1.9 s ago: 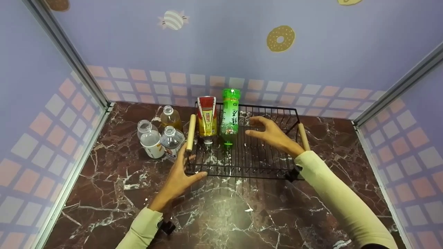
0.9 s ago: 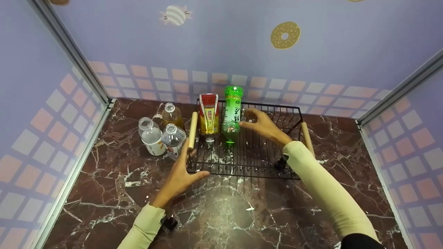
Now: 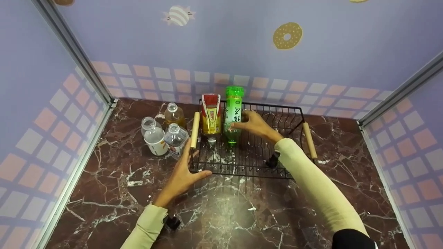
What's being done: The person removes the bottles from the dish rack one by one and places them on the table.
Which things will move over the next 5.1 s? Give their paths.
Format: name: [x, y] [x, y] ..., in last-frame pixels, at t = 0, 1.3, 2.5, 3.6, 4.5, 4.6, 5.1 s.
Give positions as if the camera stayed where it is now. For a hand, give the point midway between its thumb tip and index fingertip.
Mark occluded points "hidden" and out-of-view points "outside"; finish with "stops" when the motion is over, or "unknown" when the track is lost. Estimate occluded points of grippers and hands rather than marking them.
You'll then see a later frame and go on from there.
green tea bottle: [234, 114] [246, 126] [270, 136] [263, 147] [259, 160] [258, 161] [255, 166]
right hand: [233, 116] [247, 132] [270, 142] [274, 149] [271, 157] [270, 158] [266, 163]

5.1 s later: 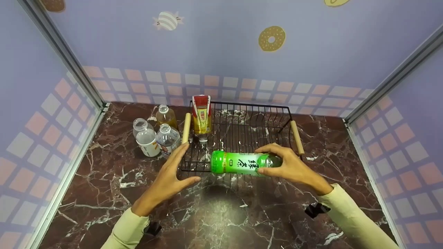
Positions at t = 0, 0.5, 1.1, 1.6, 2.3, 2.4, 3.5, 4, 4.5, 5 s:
green tea bottle: [244, 163] [241, 165] [237, 170] [237, 175] [239, 176] [239, 177] [236, 180] [228, 175] [209, 169] [190, 162]
left hand: [192, 159] [200, 161] [214, 166] [223, 172] [229, 175] [230, 175] [229, 180] [220, 176] [203, 170] [187, 165]
right hand: [254, 159] [252, 161] [249, 166] [247, 169] [246, 171] [246, 172] [245, 171] [250, 167] [252, 163] [253, 161]

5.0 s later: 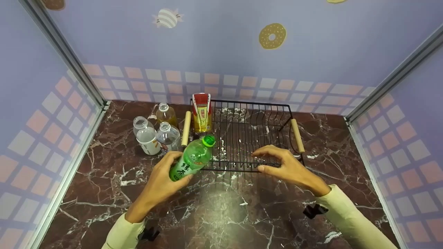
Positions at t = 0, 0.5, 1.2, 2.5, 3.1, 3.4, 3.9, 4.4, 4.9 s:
green tea bottle: [190, 160] [177, 160] [152, 158] [136, 154] stops
left hand: [187, 164] [175, 162] [152, 159] [135, 154] [133, 153] [123, 148] [124, 142] [135, 141] [151, 145]

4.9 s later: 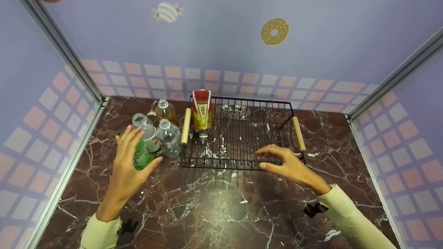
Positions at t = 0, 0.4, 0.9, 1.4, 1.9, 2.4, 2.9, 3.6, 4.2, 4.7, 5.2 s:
left hand: [150, 143] [152, 146] [174, 157] [184, 159] [185, 155] [187, 152] stops
right hand: [256, 157] [255, 157] [255, 157] [256, 155] [254, 147] [249, 134] [242, 124] [233, 117] [221, 115] [211, 114] [203, 114]

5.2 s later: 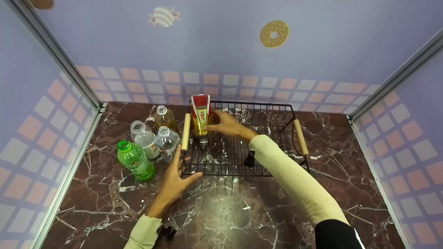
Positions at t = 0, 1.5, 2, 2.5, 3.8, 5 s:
red and yellow labeled bottle: [201, 118] [217, 120] [228, 126] [237, 129] [262, 133] [256, 142]
right hand: [203, 119] [218, 123] [231, 129] [240, 132] [264, 136] [265, 137]

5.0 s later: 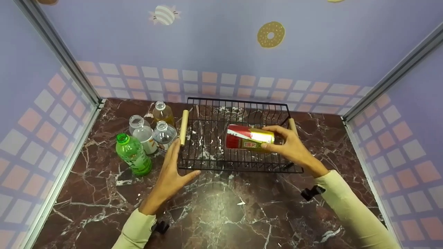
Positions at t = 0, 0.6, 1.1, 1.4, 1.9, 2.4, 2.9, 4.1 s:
red and yellow labeled bottle: [251, 138] [247, 146] [240, 160] [240, 165] [238, 171] [239, 180] [237, 181] [221, 190]
left hand: [187, 153] [203, 156] [222, 158] [229, 161] [232, 169] [237, 182] [235, 182] [221, 188]
right hand: [260, 134] [256, 140] [249, 154] [246, 159] [242, 168] [242, 175] [247, 165] [253, 153]

